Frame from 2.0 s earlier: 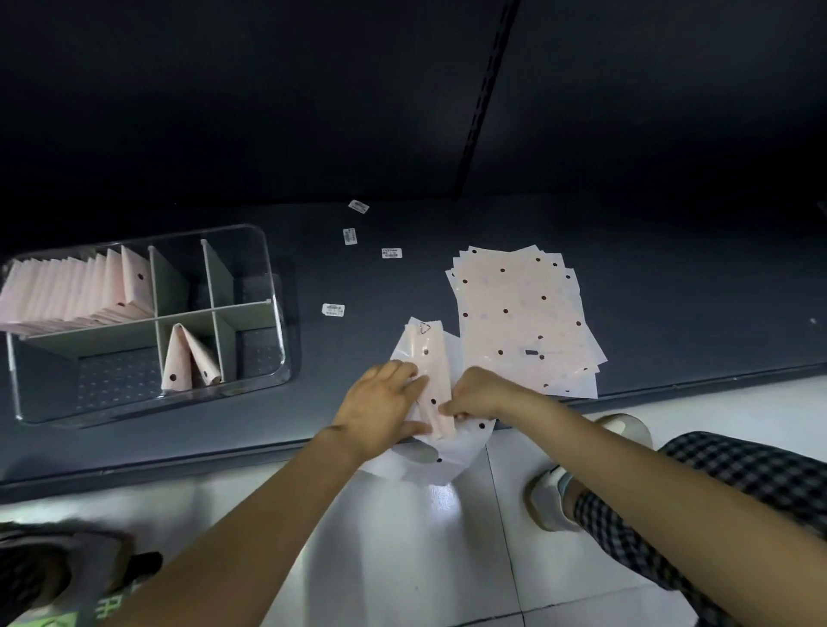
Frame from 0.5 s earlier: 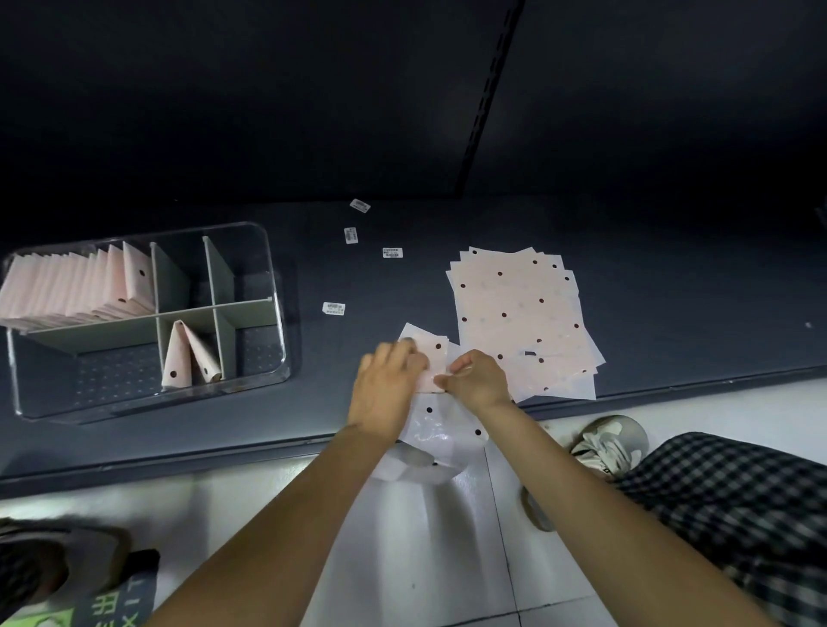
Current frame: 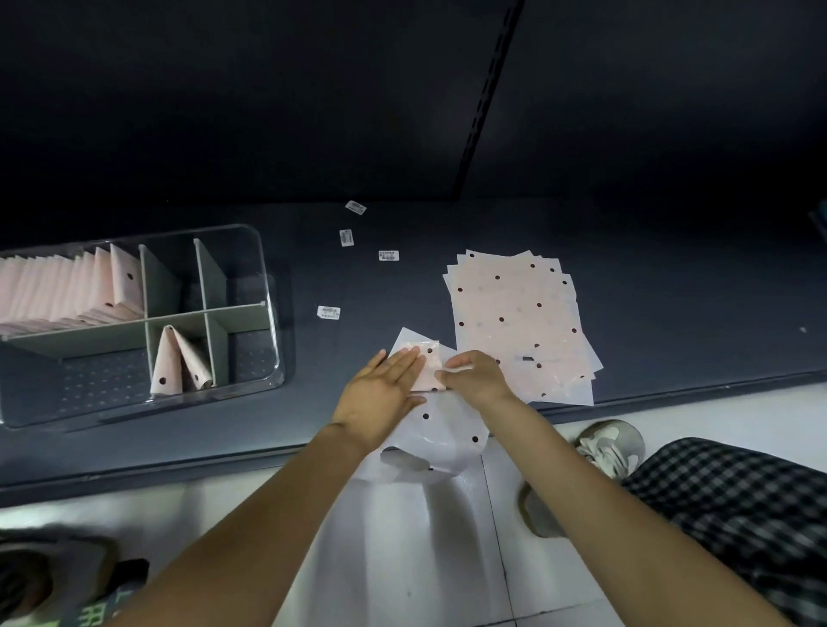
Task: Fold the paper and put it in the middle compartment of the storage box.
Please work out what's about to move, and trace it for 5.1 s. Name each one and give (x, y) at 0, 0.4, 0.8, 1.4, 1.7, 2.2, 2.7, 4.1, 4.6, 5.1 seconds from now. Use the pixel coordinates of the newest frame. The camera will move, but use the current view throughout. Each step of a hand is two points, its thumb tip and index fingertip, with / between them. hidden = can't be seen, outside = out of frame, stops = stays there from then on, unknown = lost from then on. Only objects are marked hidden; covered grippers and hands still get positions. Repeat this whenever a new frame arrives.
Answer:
pink polka-dot bag: (425, 367) (413, 368) (345, 327) (240, 317) (208, 336) (185, 346) (197, 355) stops
pink polka-dot bag: (434, 424) (434, 424) (434, 424) (434, 424) (434, 424) (434, 424) (400, 404) (378, 373) stops
left hand: (419, 388)/(421, 346) (392, 353)/(374, 376) (317, 358)/(331, 359) (182, 360)/(188, 350) (162, 376)/(161, 376) (157, 382)/(168, 357) (167, 381)/(174, 367) (344, 399)/(348, 368) (379, 460)/(358, 400) (375, 462)/(362, 398)
right hand: (435, 372)/(446, 364) (409, 338)/(404, 338) (352, 300)/(360, 295) (238, 317)/(238, 331) (200, 332)/(206, 343) (182, 369)/(174, 385) (403, 421)/(420, 380) (430, 363)/(447, 375) (432, 351)/(441, 360) (429, 434)/(438, 396)

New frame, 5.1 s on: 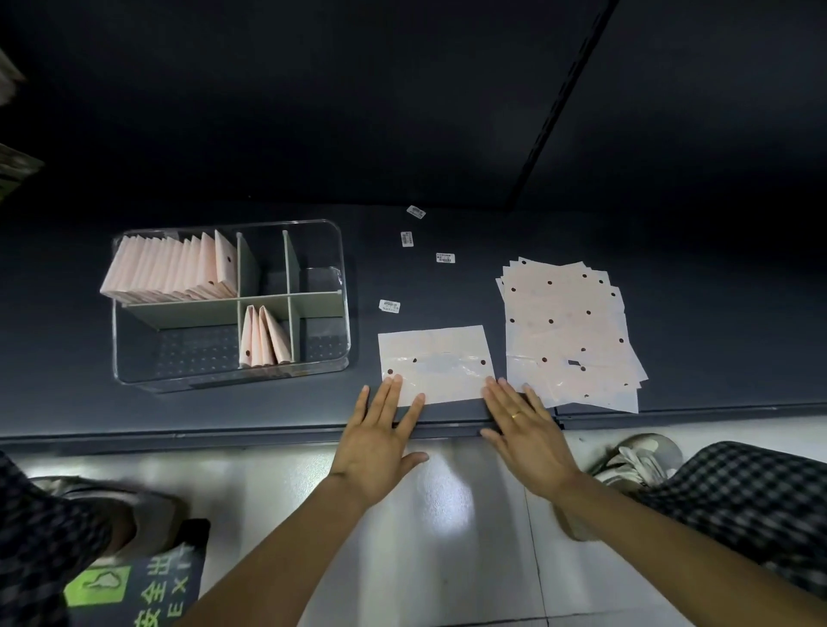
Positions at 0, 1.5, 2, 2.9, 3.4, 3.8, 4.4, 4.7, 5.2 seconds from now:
pink polka-dot bag: (437, 366) (438, 364) (439, 363) (420, 409) (410, 399) (408, 386) (408, 391) (414, 395) (399, 378)
left hand: (431, 446)/(422, 386) (445, 405)/(426, 353) (432, 408)/(421, 354) (400, 475)/(418, 427) (391, 431)/(406, 419) (388, 405)/(386, 408) (401, 449)/(405, 413) (403, 404)/(410, 401) (384, 395)/(382, 393)
right hand: (482, 424)/(489, 391) (475, 362)/(496, 363) (406, 397)/(410, 352) (435, 442)/(447, 451) (444, 424)/(421, 411) (419, 392)/(431, 417) (419, 398)/(441, 413) (421, 380)/(429, 386) (409, 342)/(404, 345)

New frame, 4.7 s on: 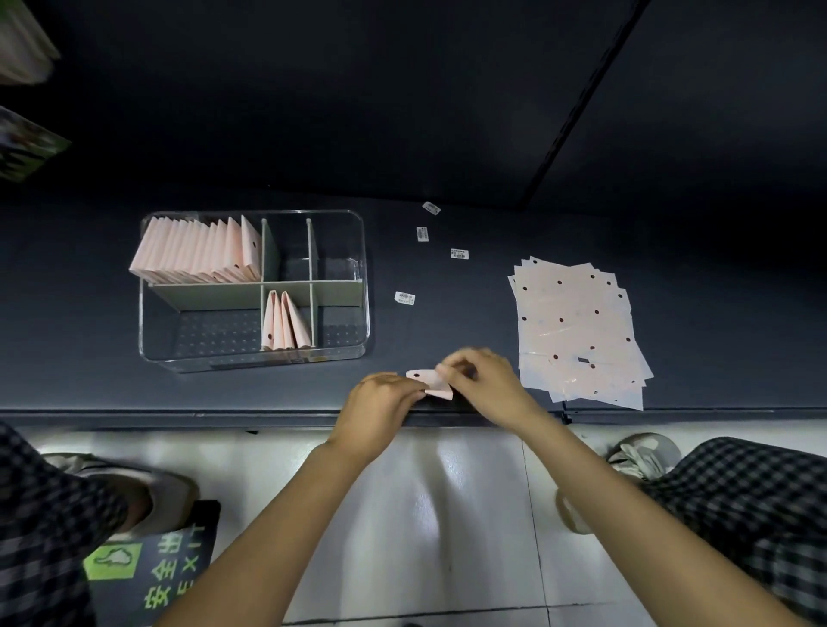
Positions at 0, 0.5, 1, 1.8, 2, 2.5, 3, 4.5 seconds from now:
pink polka-dot bag: (430, 383) (422, 361) (340, 318) (299, 312) (294, 315) (301, 319) stops
pink polka-dot bag: (578, 330) (578, 330) (578, 330) (578, 330) (578, 330) (578, 330) (573, 331) (440, 381)
left hand: (419, 391)/(426, 389) (405, 379)/(404, 377) (356, 355)/(344, 345) (277, 338)/(275, 330) (270, 333)/(273, 328) (280, 341)/(283, 331) (413, 417)/(415, 378) (397, 390)/(403, 396)
right hand: (437, 369)/(443, 375) (432, 329)/(427, 331) (338, 333)/(352, 361) (304, 311)/(313, 314) (294, 312)/(307, 322) (408, 342)/(405, 337) (551, 390)/(550, 380) (499, 371)/(488, 357)

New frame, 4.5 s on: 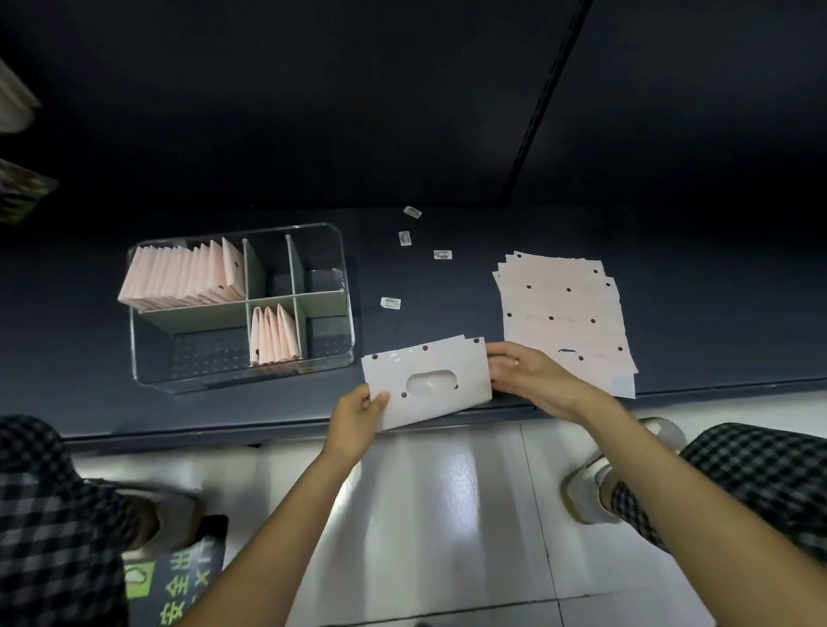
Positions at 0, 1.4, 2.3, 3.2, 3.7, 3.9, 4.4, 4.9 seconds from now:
left hand: (385, 394)/(391, 399) (427, 464)/(412, 401) (383, 445)/(397, 430) (438, 403)/(420, 356) (437, 410)/(414, 355) (438, 413)/(417, 354) (433, 419)/(418, 360) (409, 445)/(415, 404)
right hand: (481, 367)/(471, 354) (431, 458)/(438, 401) (498, 404)/(484, 405) (467, 367)/(487, 376) (467, 365)/(484, 375) (464, 361)/(473, 344) (446, 380)/(457, 344) (448, 485)/(438, 434)

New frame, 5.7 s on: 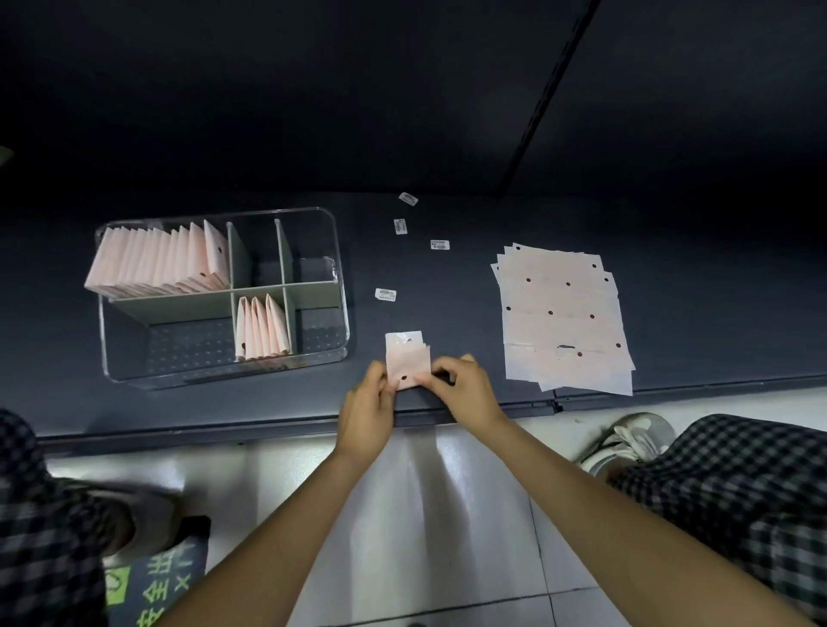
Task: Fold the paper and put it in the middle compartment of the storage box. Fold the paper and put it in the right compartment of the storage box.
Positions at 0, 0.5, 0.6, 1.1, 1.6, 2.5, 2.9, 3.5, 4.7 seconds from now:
pink polka-dot bag: (408, 361) (408, 357) (409, 355) (409, 378) (413, 385) (301, 313) (323, 298) (279, 311) (279, 321)
left hand: (392, 377)/(389, 386) (395, 377)/(382, 356) (417, 391)/(413, 353) (410, 434)/(406, 394) (402, 362)/(408, 369) (293, 320)/(297, 328) (267, 330)/(273, 320) (255, 336)/(247, 328) (298, 329)/(299, 325)
right hand: (417, 378)/(423, 378) (411, 366)/(422, 369) (416, 365)/(425, 372) (417, 385)/(425, 387) (408, 367)/(415, 359) (309, 303)/(317, 316) (336, 292)/(331, 299) (290, 297)/(295, 309) (460, 337)/(462, 323)

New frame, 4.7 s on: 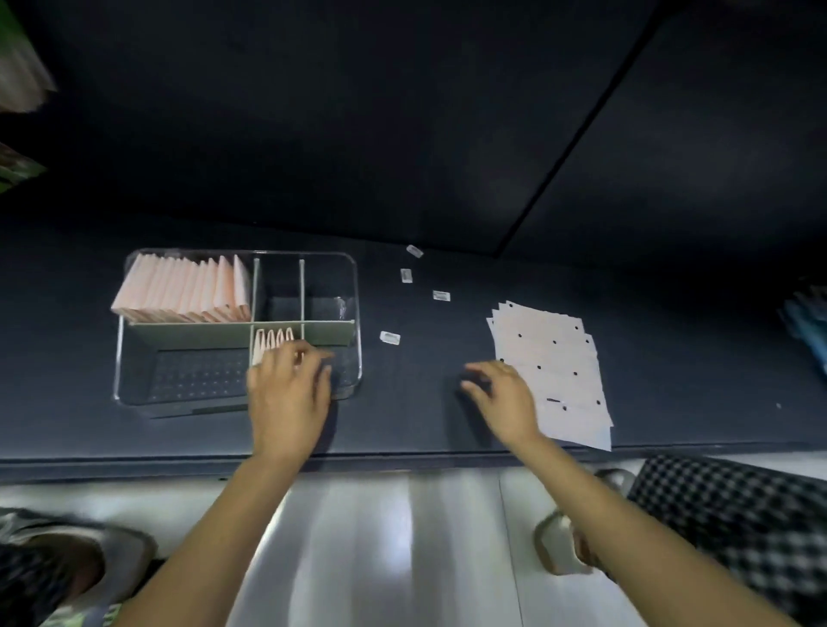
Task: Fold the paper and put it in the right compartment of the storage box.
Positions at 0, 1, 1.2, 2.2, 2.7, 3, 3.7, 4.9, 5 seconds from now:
pink polka-dot bag: (552, 372) (446, 401) (440, 399) (427, 394) (430, 395) (429, 393) (436, 410) stops
left hand: (320, 365)/(320, 361) (423, 413)/(411, 431) (400, 397)/(401, 414) (441, 475)/(425, 414) (439, 476)/(426, 415) (432, 446)/(425, 410) (395, 406)/(392, 405) (441, 460)/(421, 394) (441, 460)/(421, 394)
right hand: (464, 385)/(465, 371) (469, 409)/(463, 418) (477, 385)/(479, 386) (462, 359)/(467, 350) (476, 449)/(477, 424) (483, 428)/(481, 429) (472, 415)/(478, 410) (451, 442)/(468, 398) (458, 451)/(474, 406)

